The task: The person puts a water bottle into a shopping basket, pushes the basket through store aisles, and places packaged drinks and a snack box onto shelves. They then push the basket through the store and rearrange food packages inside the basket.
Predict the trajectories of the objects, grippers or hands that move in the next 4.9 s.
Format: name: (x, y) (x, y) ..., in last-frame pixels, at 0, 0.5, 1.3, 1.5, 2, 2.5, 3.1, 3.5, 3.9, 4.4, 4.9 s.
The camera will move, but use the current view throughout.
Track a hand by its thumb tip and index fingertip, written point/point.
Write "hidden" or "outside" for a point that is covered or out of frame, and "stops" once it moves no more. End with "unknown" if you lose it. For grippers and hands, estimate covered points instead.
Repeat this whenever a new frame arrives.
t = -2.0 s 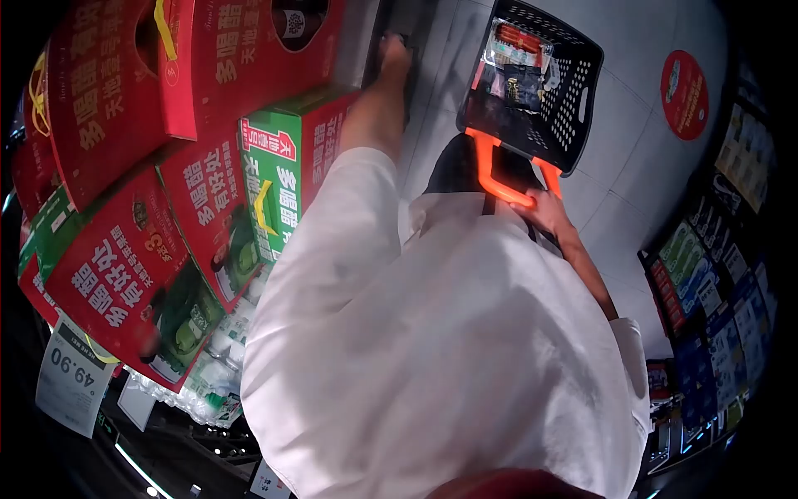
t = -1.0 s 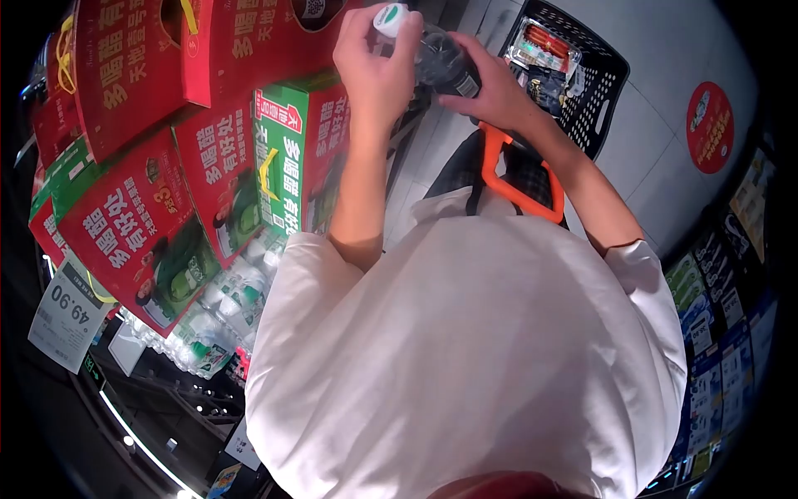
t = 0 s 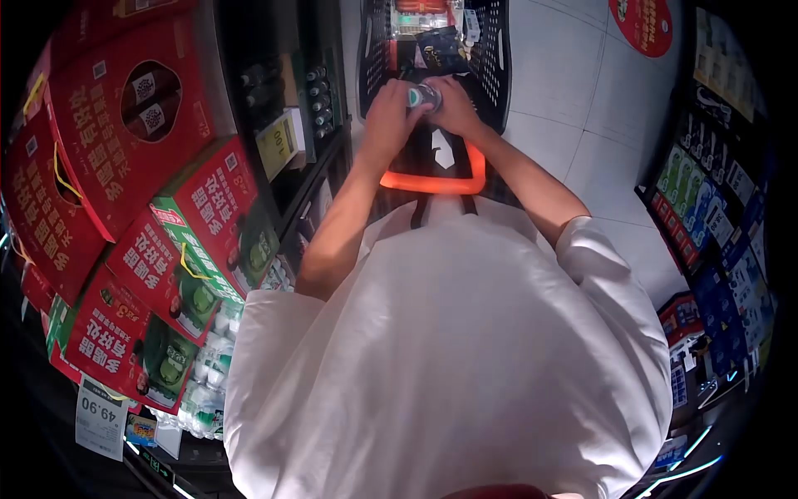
black shopping basket with orange handle: (434, 69) (434, 69) (434, 69) (434, 69) (434, 69) (450, 50) outside outside outside outside hidden
water bottle with green label: (425, 96) (412, 44) (411, 47) (410, 46) (415, 35) stops
left hand: (427, 105)/(415, 88) (418, 60)/(408, 53) (412, 53)/(403, 47) (414, 55)/(404, 48) (437, 146)/(433, 147) (426, 179)/(424, 172) (424, 109)/(420, 96) (430, 24)/(426, 18) outside outside outside
right hand: (422, 111)/(424, 80) (419, 53)/(418, 51) (412, 49)/(412, 49) (415, 52)/(415, 54) (437, 169)/(441, 165) (447, 188)/(451, 182) (436, 117)/(444, 106) (448, 31)/(462, 26) outside outside outside

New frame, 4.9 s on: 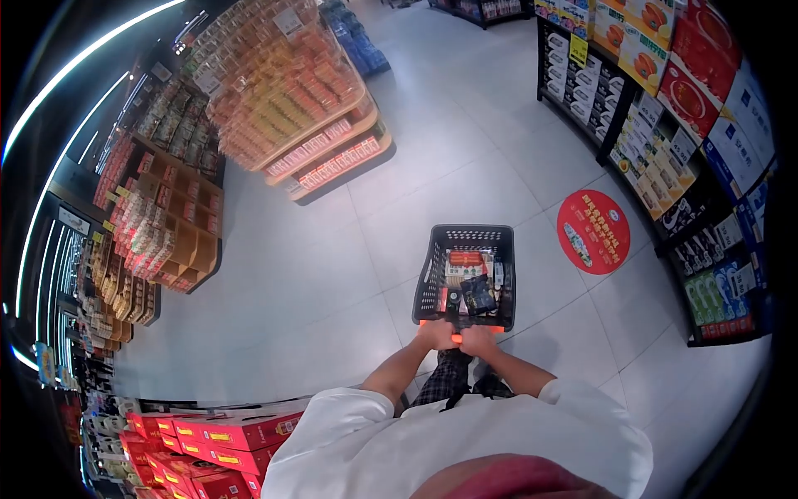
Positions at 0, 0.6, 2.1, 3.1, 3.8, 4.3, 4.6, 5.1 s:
black shopping basket with orange handle: (465, 278) (467, 237) (462, 148) (458, 114) (454, 97) (449, 85) (445, 77) (440, 70)
left hand: (457, 345)/(448, 338) (460, 283)/(457, 279) (462, 150)/(456, 152) (459, 104)/(457, 108) (456, 84)/(451, 88) (452, 68)/(447, 72) (449, 57)/(446, 62) (447, 50)/(446, 55)
right hand: (463, 344)/(468, 341) (473, 287)/(478, 285) (466, 155)/(470, 155) (465, 113)/(470, 112) (460, 88)/(464, 89) (456, 72)/(459, 73) (454, 63)/(457, 63) (452, 54)/(456, 54)

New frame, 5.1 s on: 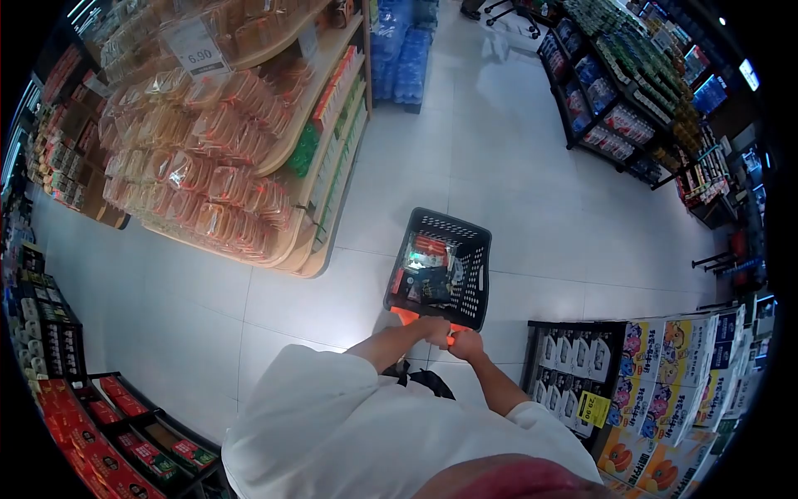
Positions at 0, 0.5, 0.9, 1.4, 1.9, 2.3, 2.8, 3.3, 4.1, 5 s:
black shopping basket with orange handle: (439, 269) (446, 237) (449, 206) (445, 174) (435, 140) (430, 122) (431, 103) (446, 105) (431, 131) (431, 131)
orange three-pack of bottled coffee: (458, 273) (458, 273) (458, 273) (458, 273) (458, 273) (458, 273) (458, 273) (458, 273) (458, 273) (439, 211)
left hand: (441, 348)/(437, 341) (460, 308)/(457, 301) (468, 271)/(462, 263) (462, 227)/(455, 217) (455, 179)/(449, 173) (452, 154)/(449, 150) (450, 130)/(446, 127) (449, 125)/(443, 123) (440, 136)/(435, 137) (442, 152)/(441, 154)
right hand: (447, 346)/(454, 344) (466, 308)/(470, 307) (471, 269)/(475, 267) (465, 228)/(467, 228) (460, 184)/(463, 185) (459, 163)/(461, 164) (455, 138)/(457, 139) (455, 127)/(456, 129) (447, 135)/(448, 141) (440, 168)/(445, 170)

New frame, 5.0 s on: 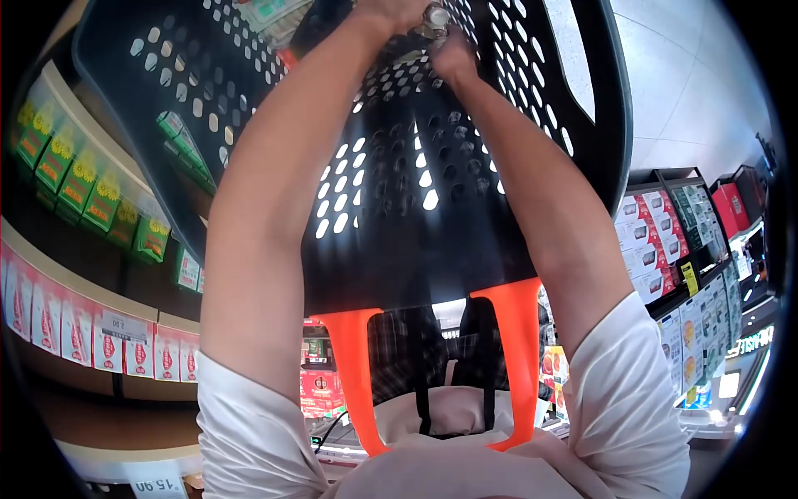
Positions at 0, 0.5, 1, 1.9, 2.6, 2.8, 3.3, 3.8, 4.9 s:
orange three-pack of bottled coffee: (434, 20) (457, 22) (450, 20) (473, 96) hidden hidden hidden hidden hidden
left hand: (426, 0)/outside (437, 7)/outside outside (434, 52)/(430, 9) unknown
right hand: (430, 45)/(446, 31) (432, 40)/(441, 28) (441, 40)/(440, 41) (492, 181)/(532, 161) unknown

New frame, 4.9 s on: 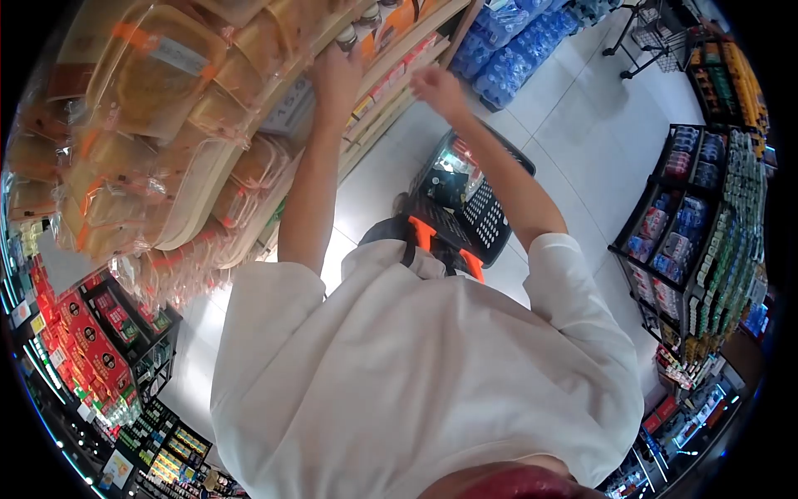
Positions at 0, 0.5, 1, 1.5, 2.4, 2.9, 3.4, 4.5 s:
black shopping basket with orange handle: (469, 193) (473, 187) (471, 195) (475, 215) (474, 281) (478, 287) (473, 269) (396, 312)
left hand: (360, 44)/(336, 35) (452, 222)/(447, 207) (461, 274)/(447, 266) (463, 278)/(450, 273) (513, 317)/(506, 318) (546, 302)/(538, 301) (552, 265)/(546, 268) (455, 306)/(455, 312)
right hand: (415, 80)/(412, 80) (457, 278)/(459, 274) (456, 279)/(454, 265) (468, 297)/(467, 288) (522, 298)/(520, 289) (540, 274)/(533, 268) (537, 259)/(532, 263) (438, 298)/(433, 295)

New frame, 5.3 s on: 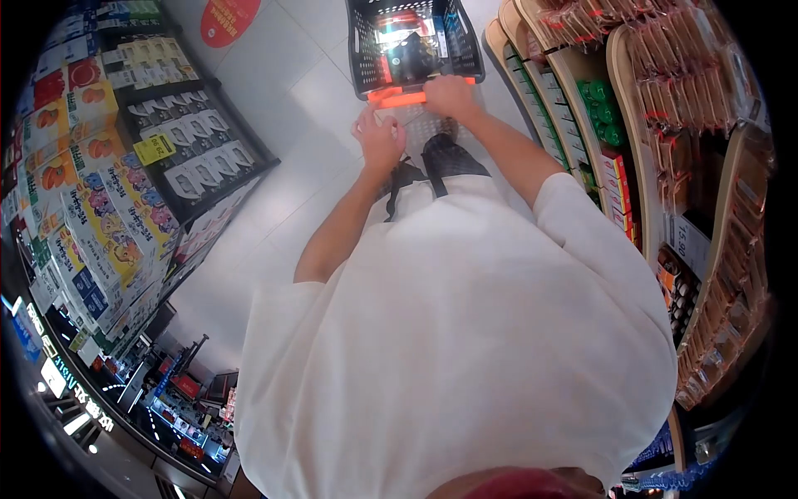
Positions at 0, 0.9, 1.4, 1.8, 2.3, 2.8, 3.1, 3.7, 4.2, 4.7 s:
black shopping basket with orange handle: (413, 44) outside outside outside outside outside outside hidden hidden hidden
left hand: (397, 126)/(395, 126) (332, 36)/(333, 39) (297, 42)/(297, 46) outside outside outside outside outside unknown
right hand: (433, 104)/(436, 98) (401, 2)/(407, 1) outside outside outside outside outside outside outside unknown

